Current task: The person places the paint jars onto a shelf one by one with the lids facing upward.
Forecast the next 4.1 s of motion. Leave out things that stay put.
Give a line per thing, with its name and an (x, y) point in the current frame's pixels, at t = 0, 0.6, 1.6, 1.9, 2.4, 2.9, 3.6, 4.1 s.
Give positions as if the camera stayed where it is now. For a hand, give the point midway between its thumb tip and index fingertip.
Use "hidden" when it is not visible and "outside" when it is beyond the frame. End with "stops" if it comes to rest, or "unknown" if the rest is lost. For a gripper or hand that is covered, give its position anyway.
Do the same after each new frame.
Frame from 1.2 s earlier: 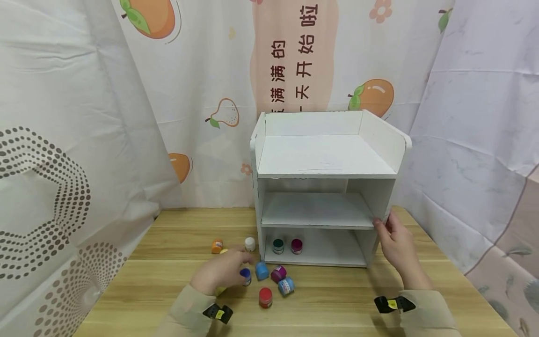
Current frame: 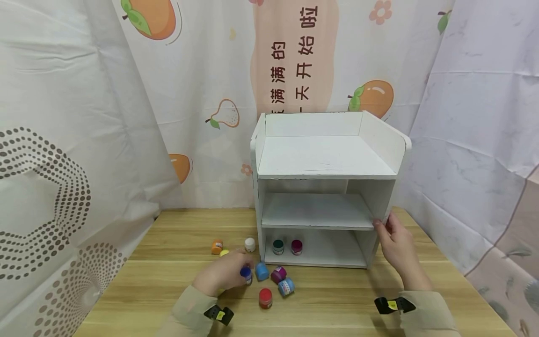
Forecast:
dark blue paint jar: (246, 275) (244, 268) (273, 267) (284, 261) (298, 253) (312, 249) (320, 245) (321, 246)
left hand: (255, 279) (252, 272) (282, 270) (294, 266) (307, 258) (319, 256) (325, 253) (324, 251)

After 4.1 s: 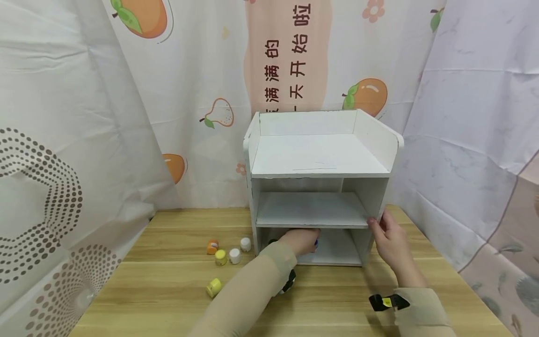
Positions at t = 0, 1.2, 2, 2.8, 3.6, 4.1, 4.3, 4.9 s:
left hand: (320, 249) (323, 250) (327, 253) (297, 254) (264, 247) (270, 272) (272, 285) (270, 302)

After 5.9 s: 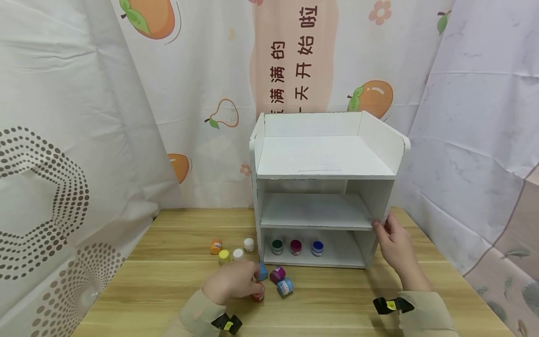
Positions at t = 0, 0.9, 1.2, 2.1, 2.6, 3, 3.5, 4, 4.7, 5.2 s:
red paint jar: (258, 293) (258, 286) (258, 286) (259, 286) (260, 285) (259, 285) (256, 276) (253, 271) (281, 269) (304, 261)
left hand: (264, 292) (264, 294) (267, 292) (268, 289) (267, 290) (266, 291) (267, 284) (265, 278) (291, 276) (314, 266)

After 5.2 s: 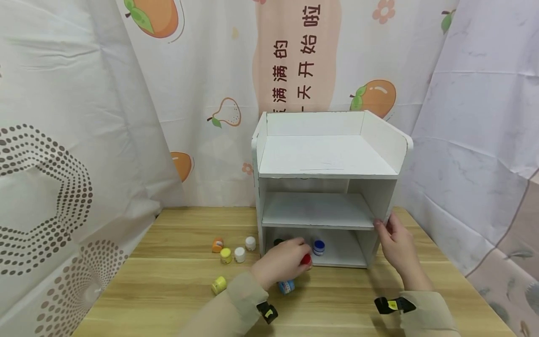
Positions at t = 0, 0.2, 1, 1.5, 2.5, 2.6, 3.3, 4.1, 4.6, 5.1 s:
red paint jar: (306, 260) (312, 260) (337, 248) (345, 246) stops
left hand: (315, 265) (322, 264) (344, 255) (350, 253) (347, 251) (347, 251) (348, 246) (322, 256) (290, 249) (273, 247)

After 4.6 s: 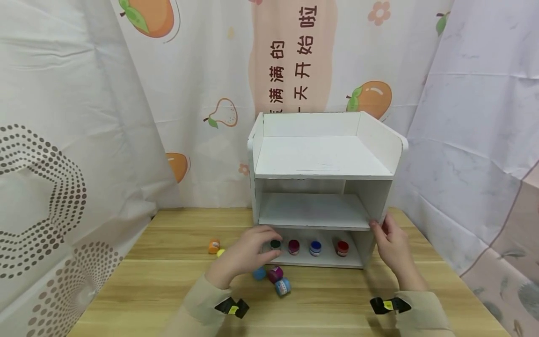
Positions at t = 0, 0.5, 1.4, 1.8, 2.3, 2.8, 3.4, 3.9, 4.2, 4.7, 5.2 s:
left hand: (287, 249) (269, 248) (264, 261) (264, 274) (264, 274) (260, 270) (258, 277) (256, 272) (256, 270) (257, 277) (260, 275)

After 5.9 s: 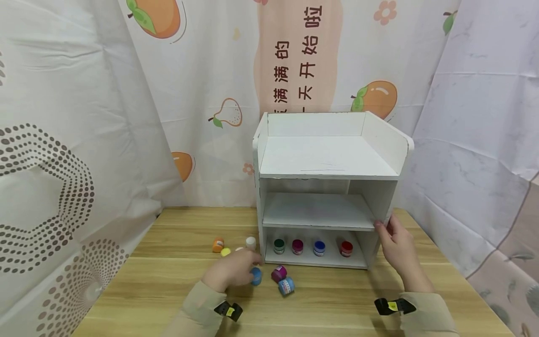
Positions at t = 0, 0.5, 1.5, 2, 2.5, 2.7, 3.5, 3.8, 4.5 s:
light blue paint jar: (256, 276) (255, 275) (256, 275) (257, 275) (257, 274) (256, 271) (254, 258) (258, 259) (280, 242)
left hand: (263, 273) (260, 276) (262, 275) (264, 277) (265, 278) (265, 275) (261, 264) (267, 263) (288, 244)

